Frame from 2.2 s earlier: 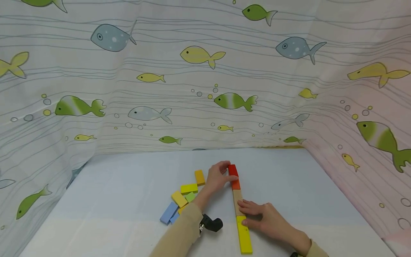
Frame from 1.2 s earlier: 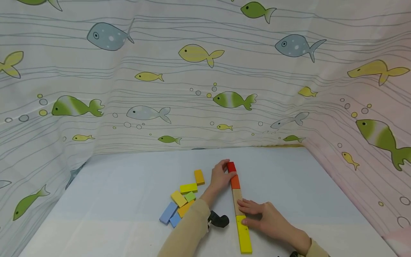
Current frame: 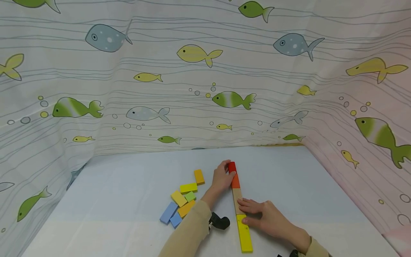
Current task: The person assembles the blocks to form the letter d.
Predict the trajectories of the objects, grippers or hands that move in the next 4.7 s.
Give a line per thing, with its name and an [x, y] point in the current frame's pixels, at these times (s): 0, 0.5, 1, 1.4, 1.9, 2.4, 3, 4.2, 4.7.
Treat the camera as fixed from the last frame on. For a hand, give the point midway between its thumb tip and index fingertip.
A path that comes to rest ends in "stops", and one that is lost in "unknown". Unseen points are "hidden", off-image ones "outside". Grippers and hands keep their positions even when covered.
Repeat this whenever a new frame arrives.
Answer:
left hand: [229, 167] [229, 166] [227, 174] [219, 188] [204, 198] [179, 189] [174, 192] [172, 196] [169, 196]

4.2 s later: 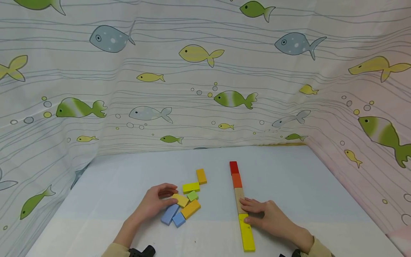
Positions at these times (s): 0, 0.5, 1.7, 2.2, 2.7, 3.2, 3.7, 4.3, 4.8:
pale yellow block: [180, 200] [179, 200] [176, 195] [174, 192] [176, 190] [191, 188] [211, 187] [223, 185] [224, 188]
left hand: [174, 195] [172, 195] [171, 193] [168, 190] [169, 189] [185, 187] [207, 186] [219, 184] [220, 186]

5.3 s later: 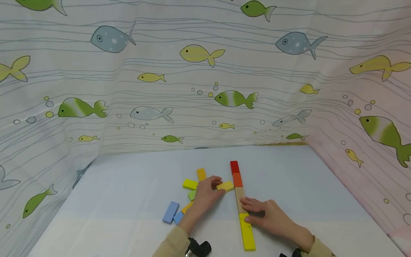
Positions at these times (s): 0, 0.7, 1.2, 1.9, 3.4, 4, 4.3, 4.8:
left hand: [220, 185] [219, 185] [219, 185] [219, 185] [193, 178] [186, 184] stops

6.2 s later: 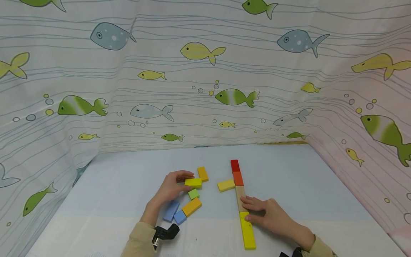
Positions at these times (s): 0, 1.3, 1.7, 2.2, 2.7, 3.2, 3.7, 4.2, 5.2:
bright yellow block: [193, 183] [206, 191] [211, 194] [210, 194] [209, 193] [210, 191] stops
small green block: [194, 194] hidden hidden hidden hidden hidden hidden hidden [180, 198]
long blue block: [171, 211] [171, 211] [171, 211] [171, 211] [171, 211] [171, 211] [171, 211] [171, 211] [166, 218]
left hand: [189, 182] [203, 191] [207, 194] [206, 195] [206, 195] [204, 194] [203, 193] [203, 193] [189, 200]

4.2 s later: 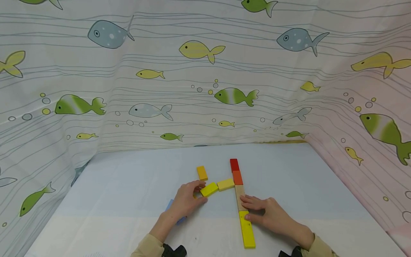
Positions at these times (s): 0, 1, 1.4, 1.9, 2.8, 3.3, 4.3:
orange block: hidden [185, 200] [175, 203] [170, 206] [173, 204] [178, 202] [196, 206]
small green block: hidden [179, 197] [168, 200] [159, 203] [156, 202] stops
long blue block: [170, 205] [165, 215] [163, 222] [162, 221] [157, 214] stops
left hand: [202, 192] [188, 199] [179, 201] [169, 206] [171, 202] [176, 201] [195, 206]

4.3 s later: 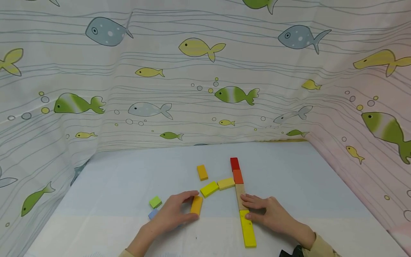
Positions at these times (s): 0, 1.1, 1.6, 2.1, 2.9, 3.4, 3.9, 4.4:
left hand: [195, 206] [196, 206] [196, 207] [196, 207] [196, 208] [193, 193] [194, 177] [199, 172]

